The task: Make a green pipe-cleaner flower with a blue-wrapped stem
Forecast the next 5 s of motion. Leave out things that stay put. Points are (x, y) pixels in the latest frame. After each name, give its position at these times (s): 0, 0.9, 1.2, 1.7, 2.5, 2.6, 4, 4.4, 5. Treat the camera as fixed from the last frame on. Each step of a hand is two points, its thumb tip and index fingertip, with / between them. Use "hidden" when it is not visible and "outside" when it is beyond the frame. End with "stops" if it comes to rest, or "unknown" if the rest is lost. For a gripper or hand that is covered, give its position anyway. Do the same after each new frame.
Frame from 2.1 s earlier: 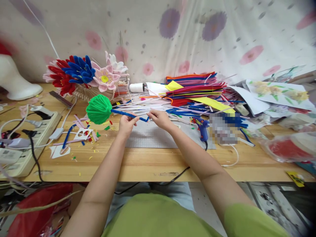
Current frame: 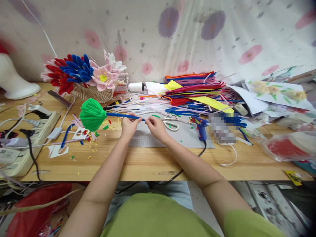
green pipe-cleaner flower with blue stem: (94, 115) (93, 118) (97, 108) (102, 108) (96, 111) (97, 116) (95, 121) (95, 118) (92, 109)
right hand: (145, 120)/(146, 124) (144, 122)/(143, 125) (148, 120)/(148, 123) (147, 122)/(149, 126) (145, 121)/(143, 123) (146, 122)/(144, 122) (147, 113)/(146, 117) (145, 117)/(147, 120) (142, 117)/(146, 120)

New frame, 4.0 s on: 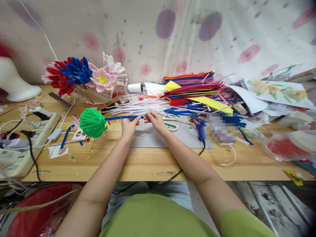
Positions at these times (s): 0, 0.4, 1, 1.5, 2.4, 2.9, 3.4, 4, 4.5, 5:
green pipe-cleaner flower with blue stem: (94, 122) (94, 119) (90, 111) (90, 119) (90, 127) (94, 131) stops
blue hot glue gun: (200, 125) (200, 125) (200, 125) (200, 125) (200, 125) (200, 124) (201, 118) (160, 120) stops
right hand: (145, 114)/(144, 117) (143, 117)/(145, 120) (141, 118)/(144, 120) (141, 118)/(143, 120) (153, 125)/(154, 125) (196, 133)/(206, 137) (192, 119)/(191, 121) (155, 123)/(157, 127) stops

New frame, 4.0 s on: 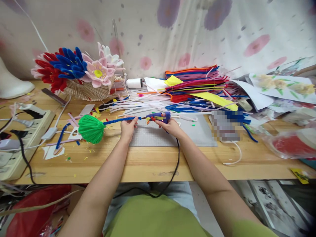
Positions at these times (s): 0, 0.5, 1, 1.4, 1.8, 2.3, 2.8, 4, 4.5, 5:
green pipe-cleaner flower with blue stem: (93, 129) (93, 129) (93, 128) (93, 129) (93, 130) (93, 130) (94, 128) (94, 121) (97, 118) (94, 120)
blue hot glue gun: (161, 118) (161, 118) (161, 118) (163, 119) (208, 116) (203, 121) stops
left hand: (139, 117)/(134, 118) (138, 117)/(134, 118) (138, 118)/(135, 119) (138, 118)/(134, 119) (138, 117)/(133, 118) (137, 117)/(132, 119) (139, 118)/(134, 120) (143, 121)/(137, 121) stops
right hand: (156, 121)/(158, 125) (156, 122)/(157, 125) (156, 122)/(158, 125) (157, 123)/(159, 126) (198, 115)/(197, 118) (195, 121)/(199, 122) (194, 135)/(203, 136) (143, 122)/(146, 122) (144, 122)/(148, 123) (147, 120)/(151, 119)

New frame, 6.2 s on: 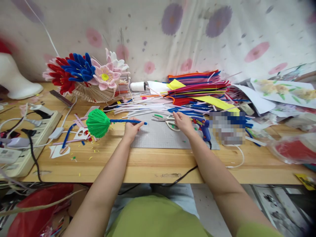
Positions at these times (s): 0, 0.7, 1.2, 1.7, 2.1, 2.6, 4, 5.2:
green pipe-cleaner flower with blue stem: (99, 123) (91, 124) (91, 125) (94, 126) (98, 125) (100, 125) (99, 122) (103, 131)
white-handled scissors: (168, 120) (168, 121) (168, 114) (167, 102) (148, 121) (146, 117) (150, 121) (150, 117)
left hand: (144, 122)/(140, 122) (138, 120)/(134, 121) (137, 119)/(132, 120) (137, 119)/(133, 120) (137, 117)/(132, 117) (138, 116)/(133, 116) (143, 121)/(136, 120) (143, 115)/(136, 116)
right hand: (173, 113)/(176, 121) (177, 126)/(174, 118) (174, 123)/(169, 119) (160, 114)/(161, 110) (145, 128)/(149, 121) (143, 125)/(145, 119) (151, 128)/(151, 126) (147, 122)/(150, 118)

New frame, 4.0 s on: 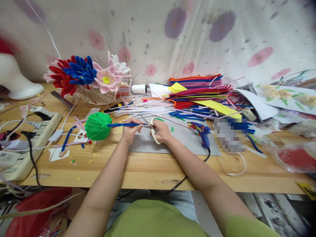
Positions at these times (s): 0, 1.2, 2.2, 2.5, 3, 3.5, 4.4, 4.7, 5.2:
green pipe-cleaner flower with blue stem: (99, 126) (103, 135) (103, 136) (104, 137) (106, 137) (104, 137) (105, 146) (95, 135) (102, 133)
white-handled scissors: (152, 126) (151, 122) (147, 121) (146, 120) (144, 116) (145, 117) (147, 117) (151, 119) (148, 122)
left hand: (143, 126)/(137, 125) (144, 120)/(137, 120) (141, 117)/(136, 119) (142, 116)/(136, 118) (141, 112)/(135, 114) (142, 112)/(135, 114) (143, 112)/(136, 116) (142, 114)/(134, 116) (142, 117)/(137, 118)
right hand: (151, 132)/(152, 130) (147, 126)/(151, 122) (144, 127)/(144, 124) (142, 125)/(144, 122) (143, 122)/(145, 121) (144, 124)/(143, 121) (144, 125)/(143, 127) (150, 125)/(148, 122) (148, 128)/(149, 126)

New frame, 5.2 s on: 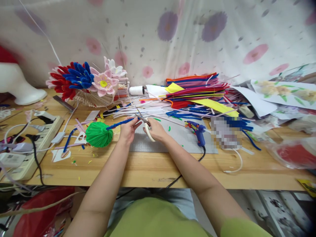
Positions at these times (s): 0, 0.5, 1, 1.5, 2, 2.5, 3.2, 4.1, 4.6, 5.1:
green pipe-cleaner flower with blue stem: (100, 134) (102, 132) (102, 133) (102, 130) (106, 130) (109, 121) (107, 119) (101, 120) (103, 121) (101, 119)
white-handled scissors: (145, 122) (147, 122) (146, 123) (147, 121) (149, 121) (148, 124) (148, 124) (155, 117) (149, 121) (149, 121)
right hand: (145, 129)/(146, 126) (146, 129)/(147, 125) (147, 127)/(148, 126) (148, 126)/(147, 123) (150, 127)/(151, 125) (151, 131)/(147, 130) (149, 131)/(148, 129) (151, 127)/(146, 120) (146, 127)/(149, 124) (143, 131)/(147, 122)

